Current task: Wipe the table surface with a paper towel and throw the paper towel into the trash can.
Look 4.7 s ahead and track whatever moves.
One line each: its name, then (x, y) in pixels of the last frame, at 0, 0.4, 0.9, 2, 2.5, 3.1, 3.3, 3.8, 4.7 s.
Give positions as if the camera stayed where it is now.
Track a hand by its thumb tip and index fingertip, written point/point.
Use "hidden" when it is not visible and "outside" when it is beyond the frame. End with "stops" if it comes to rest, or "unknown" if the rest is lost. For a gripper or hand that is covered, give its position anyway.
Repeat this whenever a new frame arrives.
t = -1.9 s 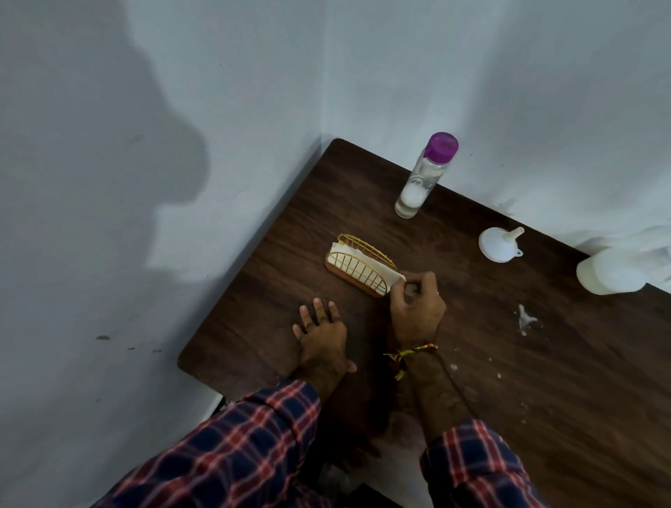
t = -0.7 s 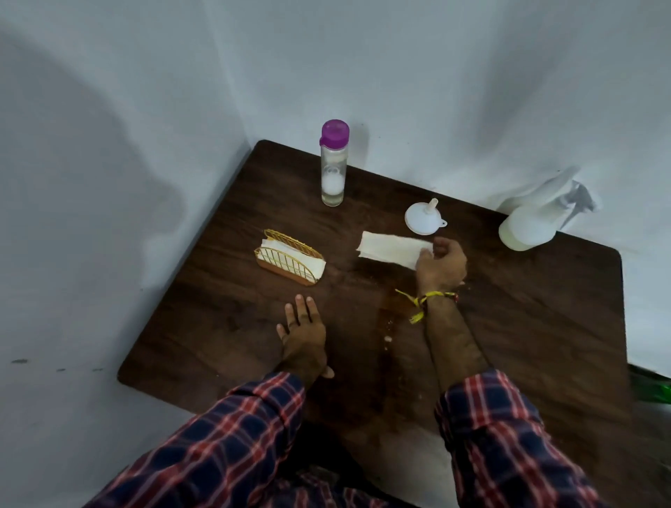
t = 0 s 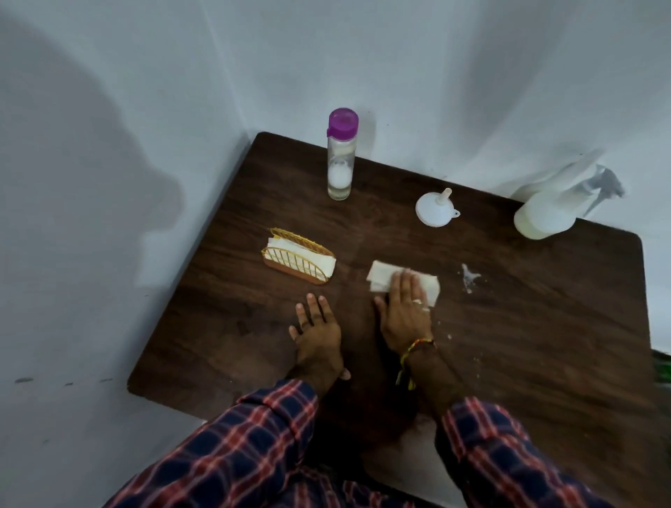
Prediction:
white folded paper towel: (404, 282) (395, 313) (406, 352) (425, 355) (453, 330) (456, 299) (508, 313) (503, 351) (460, 376)
left hand: (347, 377)/(318, 298) (346, 377)/(319, 298) (323, 378)/(321, 326) (379, 347)/(373, 305) (385, 349)/(387, 293) (383, 346)/(385, 294) (382, 346)/(384, 294) (385, 347)/(387, 292) (389, 363)/(389, 323)
right hand: (379, 299)/(398, 281) (369, 332)/(390, 314) (375, 366)/(398, 355) (397, 381)/(407, 355) (430, 351)/(443, 329) (423, 308)/(441, 295) (472, 318)/(493, 309) (470, 359)/(490, 345) (429, 407)/(444, 377)

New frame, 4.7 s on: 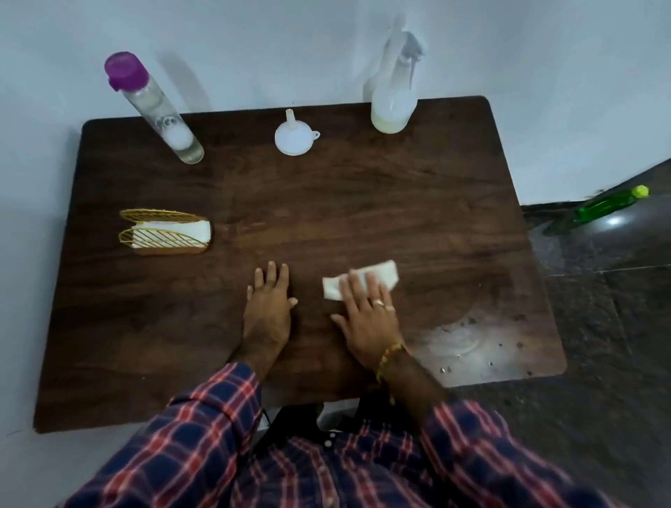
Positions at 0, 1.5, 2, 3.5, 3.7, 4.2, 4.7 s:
white folded paper towel: (361, 280) (284, 303) (266, 267) (408, 229) (400, 248) (393, 251) (406, 253)
left hand: (293, 295)/(280, 260) (194, 321)/(188, 290) (203, 317)/(189, 288) (312, 304)/(305, 275) (322, 300)/(313, 271) (329, 304)/(313, 271) (328, 305)/(314, 274)
right hand: (339, 318)/(350, 288) (268, 334)/(273, 307) (242, 298)/(254, 270) (380, 247)/(391, 224) (396, 262)/(399, 243) (413, 240)/(417, 239) (414, 247)/(420, 237)

